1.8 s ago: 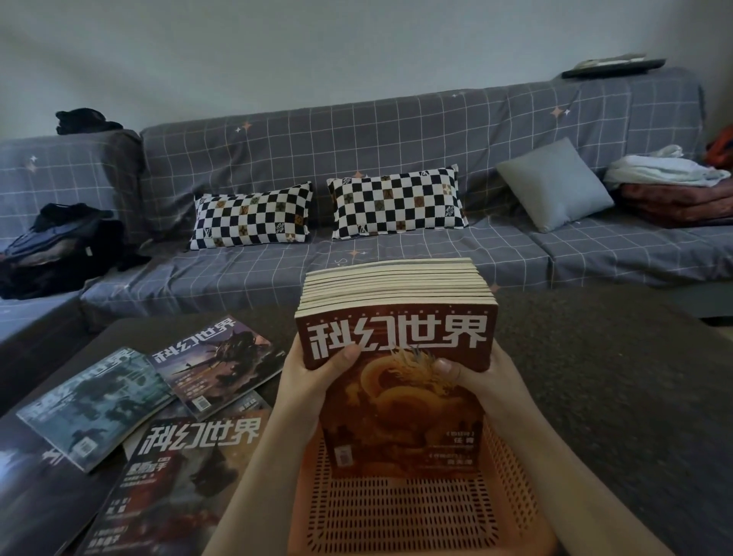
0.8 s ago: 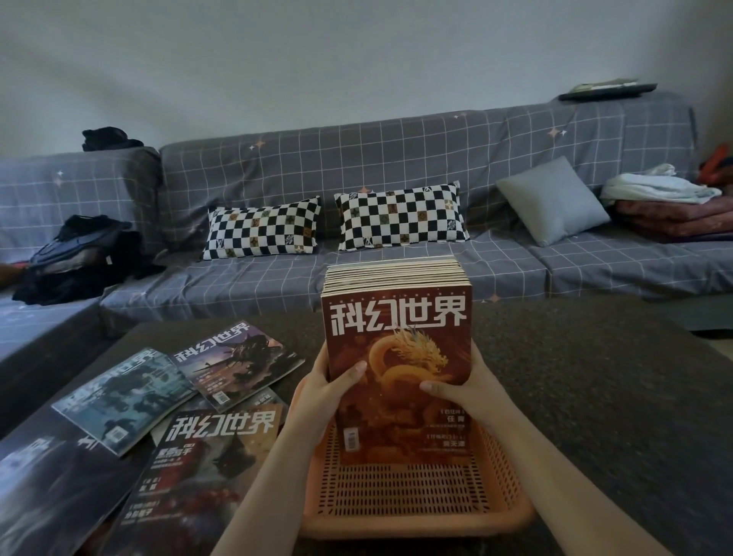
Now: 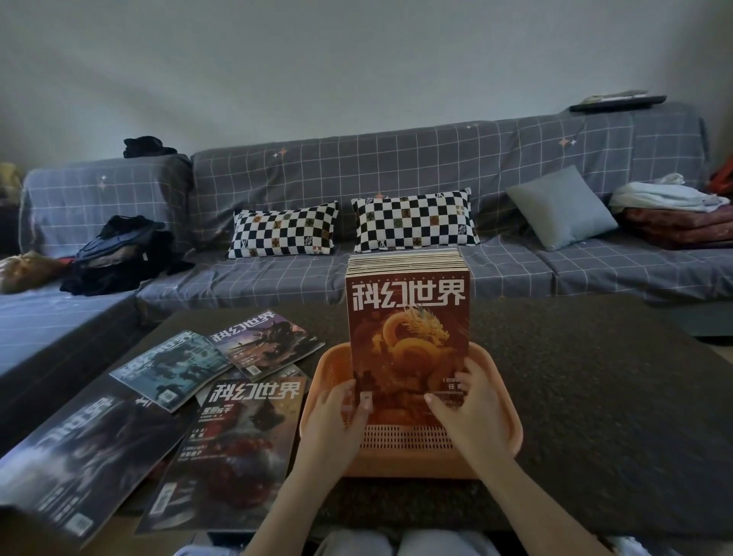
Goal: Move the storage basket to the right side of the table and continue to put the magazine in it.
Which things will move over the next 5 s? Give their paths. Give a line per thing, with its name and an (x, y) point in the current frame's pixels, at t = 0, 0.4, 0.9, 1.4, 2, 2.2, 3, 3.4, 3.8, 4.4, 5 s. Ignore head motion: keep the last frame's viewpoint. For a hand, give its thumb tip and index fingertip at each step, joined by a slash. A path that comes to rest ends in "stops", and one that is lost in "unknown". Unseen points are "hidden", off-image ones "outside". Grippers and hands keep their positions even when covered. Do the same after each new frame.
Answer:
magazine with orange and dark red cover: (233, 445) (233, 445) (233, 445) (244, 443) (190, 437) (197, 413) (413, 332) (413, 355) stops
left hand: (368, 394)/(352, 373) (317, 407)/(318, 387) (201, 448)/(209, 439) (191, 469)/(178, 476) (100, 503)/(92, 498) (92, 474)/(85, 467) (357, 350)/(354, 341) (362, 361)/(361, 350) (358, 364)/(352, 358) (364, 357)/(369, 340) (383, 343)/(362, 329)
right hand: (424, 392)/(458, 351) (352, 411)/(356, 387) (225, 458)/(233, 435) (241, 472)/(263, 444) (216, 477)/(259, 422) (231, 426)/(264, 388) (464, 335)/(471, 321) (464, 362)/(468, 351) (458, 361)/(465, 349) (439, 360)/(466, 322) (421, 349)/(444, 325)

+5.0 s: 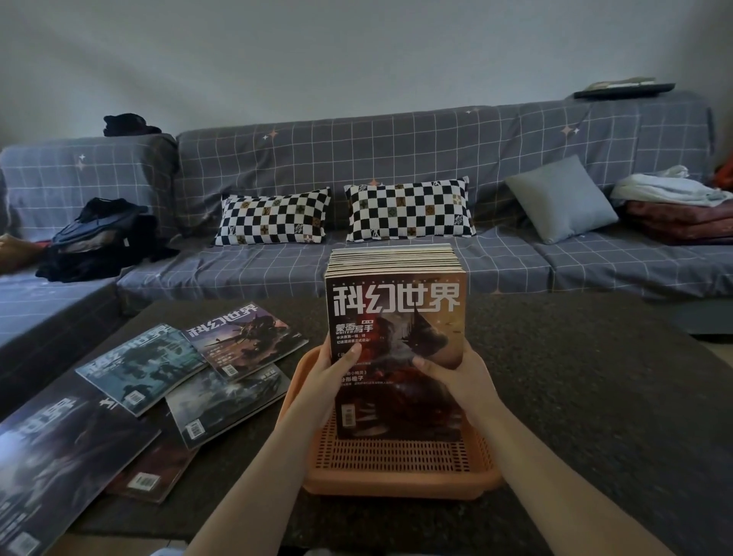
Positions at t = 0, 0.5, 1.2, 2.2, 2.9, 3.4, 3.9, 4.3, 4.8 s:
magazine with orange and dark red cover: (397, 359) (398, 358) (399, 360) (412, 350) (412, 350) (412, 350) (412, 350) (412, 350) hidden
magazine with purple spiked-statue cover: (245, 339) (245, 339) (245, 339) (245, 339) (224, 334) (219, 339) (160, 325) (266, 336) (395, 348)
left hand: (366, 349)/(346, 331) (365, 349)/(337, 329) (344, 376)/(325, 351) (236, 370)/(238, 363) (241, 362)/(216, 375) (208, 364)/(198, 371) (108, 391)/(104, 394) (190, 407)/(190, 383) (339, 385)/(336, 364)
right hand: (409, 358)/(435, 328) (413, 360)/(442, 331) (427, 387)/(465, 358) (258, 365)/(263, 351) (254, 342)/(265, 335) (254, 346)/(267, 330) (223, 336)/(235, 318) (325, 355)/(332, 327) (441, 370)/(449, 362)

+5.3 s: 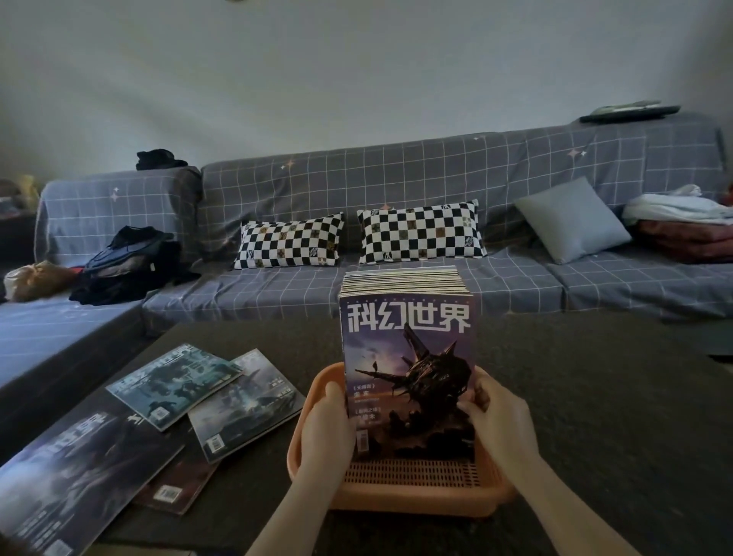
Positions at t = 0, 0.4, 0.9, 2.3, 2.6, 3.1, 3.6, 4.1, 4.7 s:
magazine with gray spaceship cover: (244, 405) (244, 405) (244, 405) (244, 405) (232, 398) (237, 394) (214, 427) (253, 390) (399, 344)
left hand: (358, 406)/(348, 403) (356, 406)/(352, 410) (357, 402)/(359, 421) (248, 404)/(253, 402) (217, 423)/(209, 423) (225, 414)/(223, 417) (193, 450)/(203, 449) (200, 462)/(208, 424) (333, 377)/(333, 364)
right hand: (460, 401)/(465, 373) (460, 399)/(468, 377) (456, 398)/(464, 362) (287, 396)/(287, 382) (258, 397)/(268, 378) (260, 399)/(283, 395) (253, 401)/(279, 392) (311, 392)/(317, 380) (443, 377)/(448, 352)

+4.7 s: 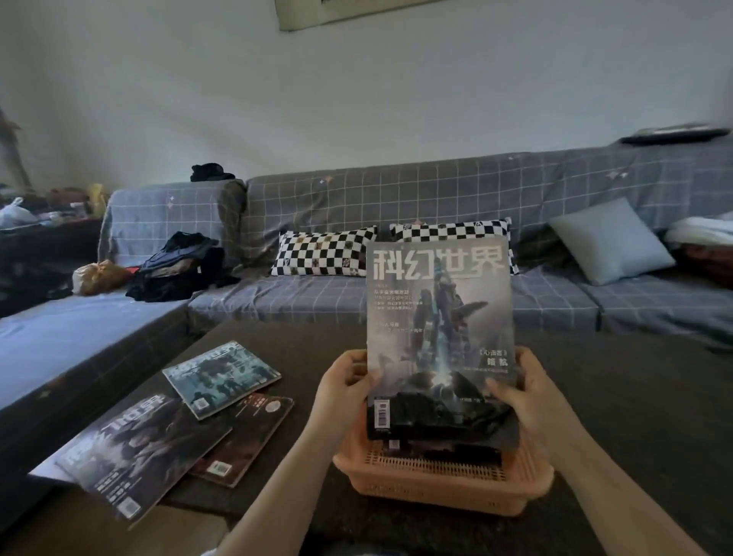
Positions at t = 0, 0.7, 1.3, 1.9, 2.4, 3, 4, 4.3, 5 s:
magazine with gray spaceship cover: (441, 343) (439, 391) (441, 389) (441, 389) (443, 387) (459, 381) stops
magazine with teal robot cover: (221, 378) (221, 378) (221, 378) (221, 378) (221, 378) (221, 378) (223, 370) (230, 368) (249, 336)
left hand: (378, 369)/(378, 358) (397, 405)/(388, 402) (389, 400)/(394, 405) (394, 397)/(399, 406) (393, 409)/(379, 387) (345, 390)/(346, 383) (209, 393)/(194, 401) (219, 384)/(215, 389) (208, 399)/(208, 385)
right hand: (480, 376)/(485, 354) (488, 406)/(493, 391) (491, 406)/(504, 377) (491, 402)/(501, 369) (493, 411)/(499, 386) (384, 400)/(385, 390) (255, 383)/(266, 372) (252, 386)/(262, 381) (287, 345)/(293, 328)

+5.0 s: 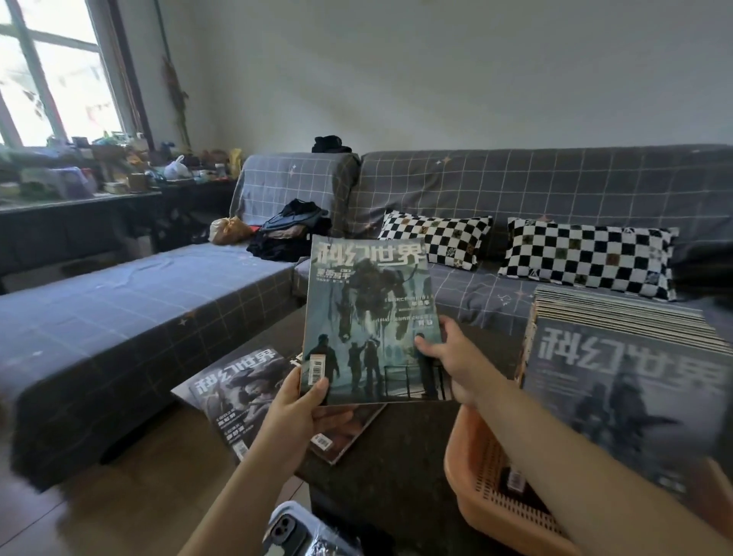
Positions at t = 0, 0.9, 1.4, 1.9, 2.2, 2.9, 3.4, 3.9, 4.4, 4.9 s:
magazine with teal robot cover: (373, 321) (607, 424) (598, 443) (601, 442) (599, 441) (596, 439) (606, 438) stops
magazine with dark gray figure cover: (243, 398) (243, 398) (243, 398) (243, 398) (243, 398) (243, 398) (243, 398) (243, 398) (261, 399) (278, 410)
left hand: (328, 379)/(328, 363) (535, 437)/(531, 407) (530, 448)/(525, 435) (533, 440)/(530, 434) (531, 438)/(536, 434) (521, 425)/(522, 443) (490, 424)/(497, 437) (338, 408)/(341, 403) (256, 437)/(235, 435) (274, 446)/(260, 440)
right hand: (413, 340)/(419, 321) (684, 475)/(697, 447) (679, 496)/(700, 463) (685, 495)/(717, 462) (690, 491)/(725, 459) (699, 495)/outside (563, 457)/(567, 447) (377, 418)/(376, 406) (327, 424)/(331, 412) (330, 429)/(349, 413)

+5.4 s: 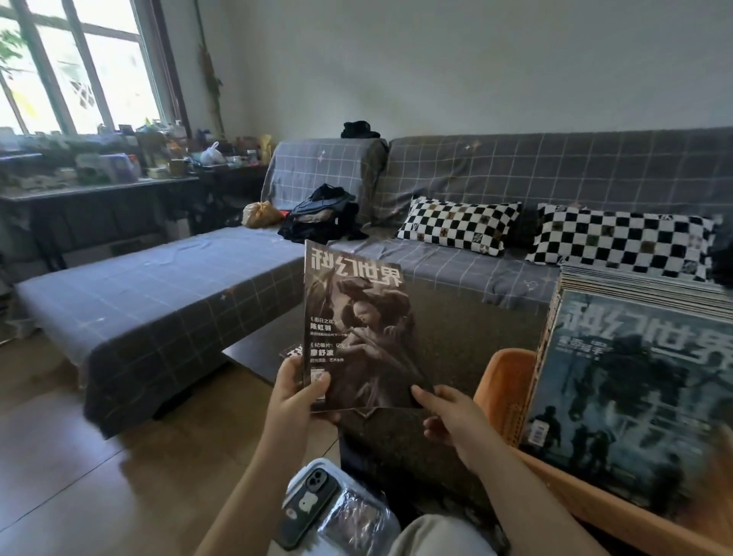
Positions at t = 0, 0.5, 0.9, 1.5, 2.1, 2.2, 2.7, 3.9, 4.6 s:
magazine with dark gray figure cover: (359, 332) (483, 326) (604, 359) (594, 404) (598, 411) (597, 410) (595, 408) (637, 411) (637, 411)
magazine with red and black cover: (292, 354) (292, 354) (292, 354) (292, 354) (292, 354) (292, 354) (292, 354) (292, 354) (357, 358)
left hand: (329, 377)/(321, 364) (430, 380)/(421, 353) (531, 386)/(529, 361) (546, 397)/(545, 388) (545, 388)/(538, 376) (545, 388)/(542, 377) (551, 388)/(544, 372) (411, 360)/(411, 353) (338, 371)/(331, 369)
right hand: (410, 387)/(420, 397) (535, 367)/(533, 344) (673, 398)/(685, 369) (675, 437)/(697, 407) (680, 442)/(728, 419) (684, 443)/(731, 418) (684, 439)/(720, 406) (456, 360)/(456, 350) (395, 366)/(414, 367)

